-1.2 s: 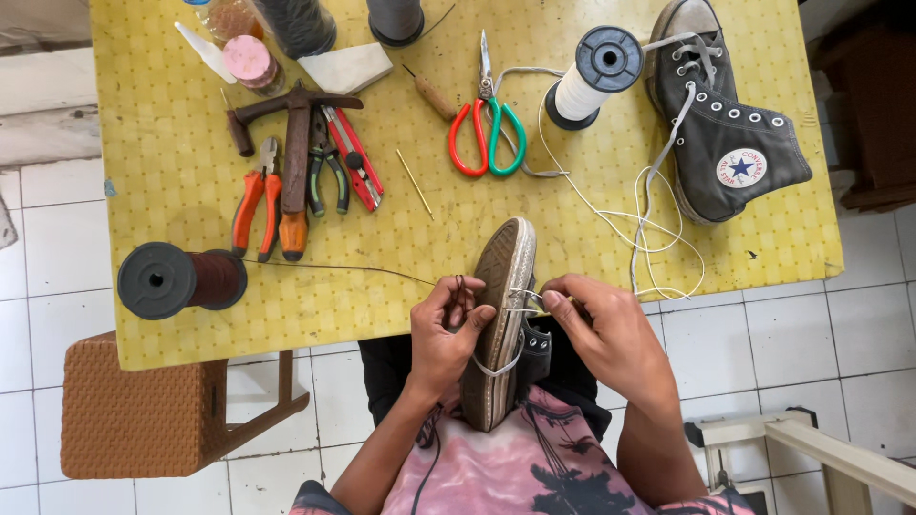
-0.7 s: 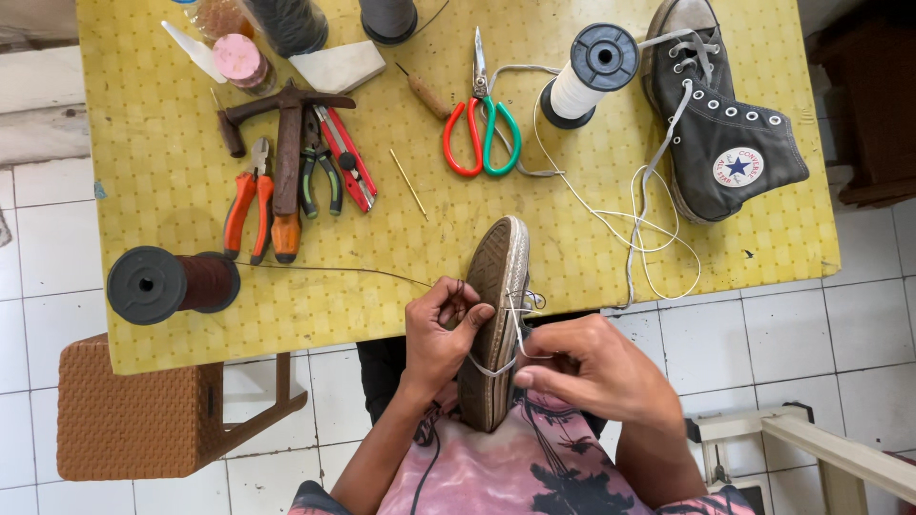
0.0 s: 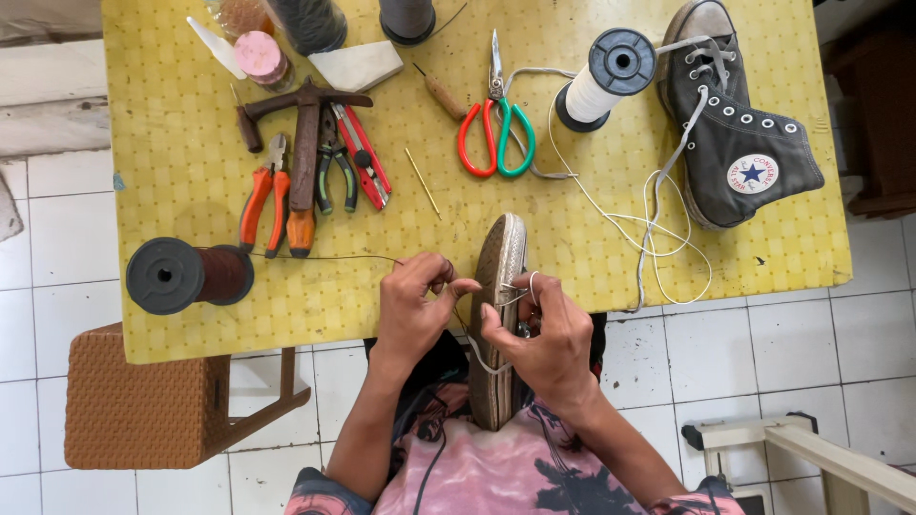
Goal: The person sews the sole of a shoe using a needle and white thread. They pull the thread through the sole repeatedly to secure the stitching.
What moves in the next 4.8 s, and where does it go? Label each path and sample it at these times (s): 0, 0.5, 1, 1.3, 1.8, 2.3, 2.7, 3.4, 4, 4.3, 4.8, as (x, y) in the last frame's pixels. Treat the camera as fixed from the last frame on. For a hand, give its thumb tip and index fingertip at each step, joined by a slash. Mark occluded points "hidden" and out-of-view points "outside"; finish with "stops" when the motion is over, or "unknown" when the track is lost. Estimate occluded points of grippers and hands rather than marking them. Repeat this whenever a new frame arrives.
white stitching thread: (527, 288) (504, 305) (513, 306) (514, 313) (521, 315) (518, 323) (517, 318) (520, 317) (544, 266) (522, 312) (520, 308)
brown thread: (358, 257) (424, 249) (347, 263) (350, 263) (353, 270) (357, 271) (354, 267) (361, 264) (350, 279) (345, 287) (349, 290)
stitching awl needle: (512, 300) hidden hidden hidden hidden hidden hidden hidden (558, 329) (549, 323) (538, 318)
left hand: (483, 281)/(450, 292) (388, 218)/(393, 247) (404, 278)/(436, 311) (454, 281)/(472, 268) (494, 300)/(497, 293) (497, 301)/(501, 292) (493, 299)/(497, 294) (488, 304)/(502, 302) (508, 330)/(480, 290) (508, 328)/(491, 310) (512, 327)/(497, 306)
right hand: (491, 307)/(517, 283) (474, 309)/(503, 315) (488, 308)/(510, 322) (493, 310)/(513, 329) (498, 301)/(521, 326) (495, 300)/(518, 334) (495, 299)/(521, 332) (501, 297)/(526, 323) (575, 293)/(564, 282) (559, 323)/(550, 301) (535, 314)/(520, 307)

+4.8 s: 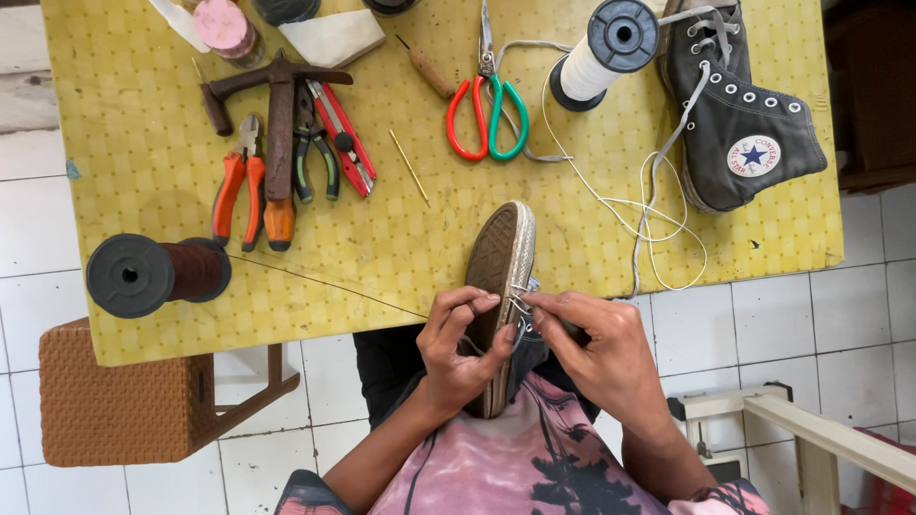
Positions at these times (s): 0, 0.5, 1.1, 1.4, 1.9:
white stitching thread: (520, 303) (519, 303) (531, 284) (531, 284) hidden
stitching awl needle: (538, 315) (540, 314) (554, 294) stops
left hand: (510, 322)/(495, 300) (509, 323)/(496, 299) (523, 317)/(511, 297) (524, 316)/(515, 298) (527, 315)/(515, 305)
right hand: (535, 310)/(520, 303) (542, 306)/(521, 301) (552, 292)/(522, 257) (546, 289)/(515, 280) (537, 290)/(521, 286)

